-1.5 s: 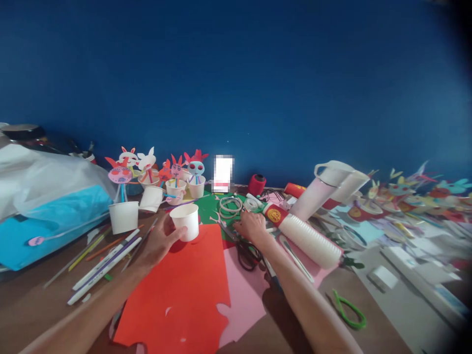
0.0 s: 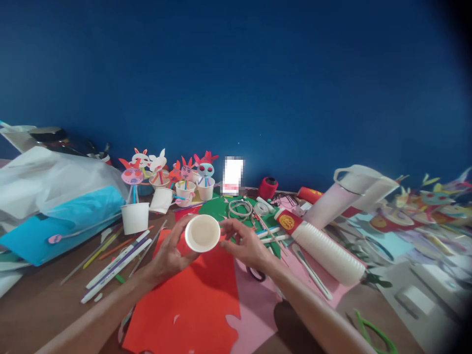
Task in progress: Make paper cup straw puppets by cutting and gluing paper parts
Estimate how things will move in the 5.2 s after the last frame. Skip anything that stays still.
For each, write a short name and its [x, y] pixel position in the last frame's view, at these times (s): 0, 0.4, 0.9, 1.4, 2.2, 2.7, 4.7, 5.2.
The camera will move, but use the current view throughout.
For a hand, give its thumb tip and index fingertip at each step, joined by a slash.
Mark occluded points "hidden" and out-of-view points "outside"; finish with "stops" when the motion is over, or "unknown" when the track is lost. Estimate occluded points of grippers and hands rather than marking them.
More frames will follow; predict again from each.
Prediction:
white paper cup: [202, 234] [212, 241] [207, 242] [199, 231] hidden hidden [201, 239] [201, 238]
thin wooden stick: [270, 232] [270, 232] [270, 232] [272, 223] [274, 210] [259, 203] [224, 240] [221, 241]
left hand: [201, 249]/[196, 219] [206, 260]/[203, 223] [192, 232]/[201, 232] [183, 225]/[189, 224] unknown
right hand: [221, 243]/[219, 227] [213, 255]/[213, 230] [223, 243]/[218, 225] [265, 222]/[269, 223] [278, 212]/[276, 214] [277, 212]/[268, 208] [242, 251]/[237, 251] [241, 250]/[234, 249]

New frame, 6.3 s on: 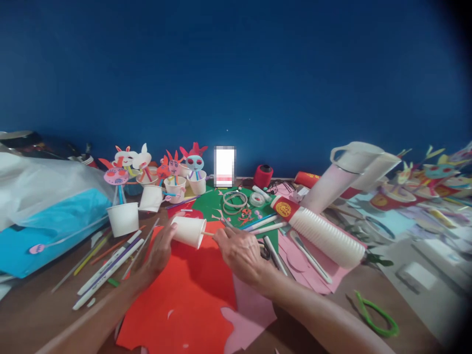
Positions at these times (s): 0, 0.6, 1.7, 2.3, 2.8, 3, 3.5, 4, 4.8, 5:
white paper cup: [189, 231] [194, 230] [194, 231] [168, 223] [196, 222] [204, 218] [209, 211] [206, 220] [215, 220] [213, 217]
thin wooden stick: [207, 234] [214, 231] hidden [215, 192] [200, 203] [206, 194] [213, 191] [230, 195] [216, 197] [215, 197]
left hand: [175, 227]/[183, 220] [182, 226]/[176, 202] [179, 229]/[178, 214] [159, 215]/[172, 208] [185, 222]/[194, 223] [193, 216]/[205, 215] [207, 228]/[196, 192] [204, 236]/[199, 199] [203, 236]/[213, 225] [212, 241]/[222, 229]
right hand: [223, 240]/[220, 241] [213, 235]/[212, 238] [216, 232]/[217, 238] [228, 211]/[224, 213] [205, 243]/[208, 209] [212, 232]/[211, 208] [214, 223]/[216, 201] [226, 209]/[224, 207] [227, 215]/[231, 218] [226, 214]/[229, 217]

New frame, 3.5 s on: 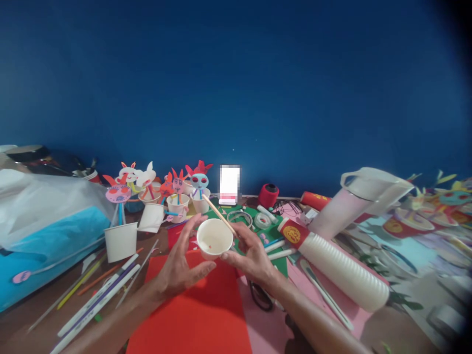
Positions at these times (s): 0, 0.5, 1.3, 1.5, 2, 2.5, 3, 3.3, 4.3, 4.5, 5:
white paper cup: [215, 239] [211, 249] [220, 248] [218, 245] [204, 230] [190, 216] [187, 216] [182, 214] [177, 216] stops
thin wooden stick: [220, 216] [238, 221] [222, 221] [221, 221] [218, 214] [210, 234] [208, 234] [208, 232] [203, 242] [207, 239] [205, 244]
left hand: [213, 260]/[202, 217] [208, 267]/[204, 225] [208, 271]/[221, 259] [217, 275]/[229, 261] [200, 239]/[202, 239] [183, 224]/[187, 226] [183, 226]/[186, 231] [182, 230]/[185, 237] [183, 237]/[188, 241] [184, 238]/[189, 242] [184, 236]/[189, 237]
right hand: [221, 255]/[222, 227] [234, 238]/[230, 235] [233, 242]/[237, 245] [232, 241]/[236, 245] [236, 235]/[229, 243] [231, 241]/[235, 257] [230, 241]/[234, 254] [233, 241]/[234, 250] [225, 255]/[230, 274] [232, 251]/[237, 263] [225, 256]/[229, 274]

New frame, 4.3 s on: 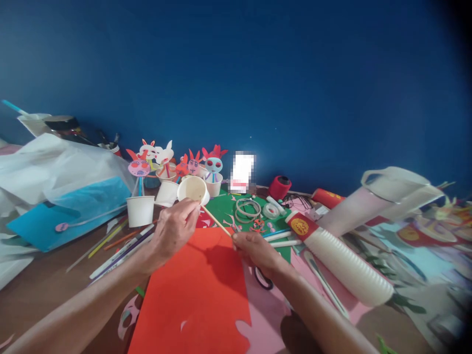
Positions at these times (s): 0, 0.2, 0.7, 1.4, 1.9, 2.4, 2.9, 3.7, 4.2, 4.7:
white paper cup: [193, 192] [193, 192] [194, 192] [197, 196] [211, 203] [213, 204] [206, 209] stops
left hand: [198, 211]/[202, 215] [198, 212]/[203, 217] [199, 210]/[203, 212] [201, 212]/[206, 210] [214, 223]/[222, 212] [198, 202]/[197, 186] [206, 220]/[205, 191] [203, 224]/[210, 195] [194, 206]/[208, 193] [196, 207]/[207, 193]
right hand: [234, 233]/[237, 250] [241, 230]/[244, 242] [234, 233]/[236, 250] [238, 230]/[240, 245] [236, 234]/[236, 244] [236, 233]/[234, 242] [234, 235]/[228, 244] [236, 237]/[231, 248] stops

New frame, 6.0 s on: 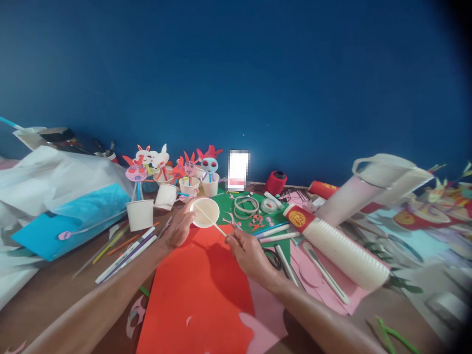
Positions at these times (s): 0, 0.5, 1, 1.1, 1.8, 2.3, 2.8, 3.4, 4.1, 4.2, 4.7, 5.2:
white paper cup: [204, 212] [204, 213] [205, 212] [205, 211] [204, 213] [205, 212] [211, 220] [222, 220] [213, 221] [212, 223] [217, 224] [212, 221]
thin wooden stick: [213, 223] [214, 223] [217, 221] [217, 221] [214, 223] [218, 222] [212, 220] [217, 212] [208, 220] [206, 222] [207, 221] [212, 222]
left hand: [197, 210]/[204, 196] [198, 209]/[204, 196] [199, 210]/[206, 197] [199, 210]/[206, 197] [198, 210]/[205, 198] [199, 211]/[205, 199] [209, 218]/[219, 208] [210, 231]/[197, 186] [216, 238]/[209, 242] [216, 235]/[215, 235] [219, 245]/[224, 225] [213, 236]/[217, 211]
right hand: [230, 236]/[231, 248] [230, 236]/[230, 246] [235, 233]/[233, 239] [234, 233]/[232, 240] [231, 235]/[230, 245] [234, 233]/[234, 242] [230, 233]/[229, 240] [236, 225]/[238, 239] [231, 233]/[229, 241] [231, 233]/[227, 235] [235, 230]/[237, 239] [241, 226]/[237, 231]

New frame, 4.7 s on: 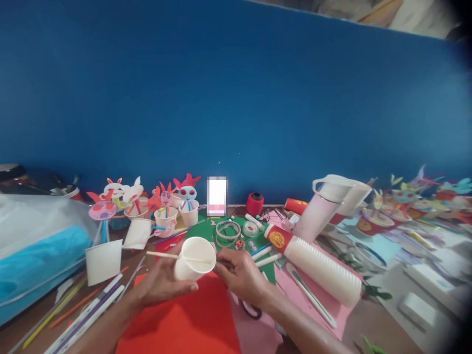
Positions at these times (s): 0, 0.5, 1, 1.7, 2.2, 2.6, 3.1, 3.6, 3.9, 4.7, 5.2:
white paper cup: [195, 260] [189, 257] [170, 235] [178, 239] [168, 232] [166, 231] [171, 228] [175, 230] [179, 232] [180, 234] [198, 245]
thin wooden stick: [184, 258] [190, 258] [213, 229] [218, 219] [205, 238] [207, 236] [209, 241] [209, 244] [208, 243] [208, 244] [212, 248]
left hand: [198, 285]/[204, 259] [190, 275]/[196, 243] [179, 252]/[173, 221] [186, 245]/[181, 223] [172, 234]/[173, 222] [172, 235]/[169, 216] [179, 240]/[160, 215] [184, 243]/[168, 220] [186, 245]/[172, 224] [188, 246]/[175, 225] [204, 263]/[196, 236]
right hand: [215, 264]/[218, 273] [221, 258]/[217, 263] [235, 237]/[233, 242] [234, 235]/[231, 242] [234, 248]/[233, 255] [236, 245]/[235, 253] [235, 249]/[232, 253] [230, 253]/[227, 255] [229, 253]/[225, 255] [229, 254]/[226, 258] [225, 257]/[219, 254]

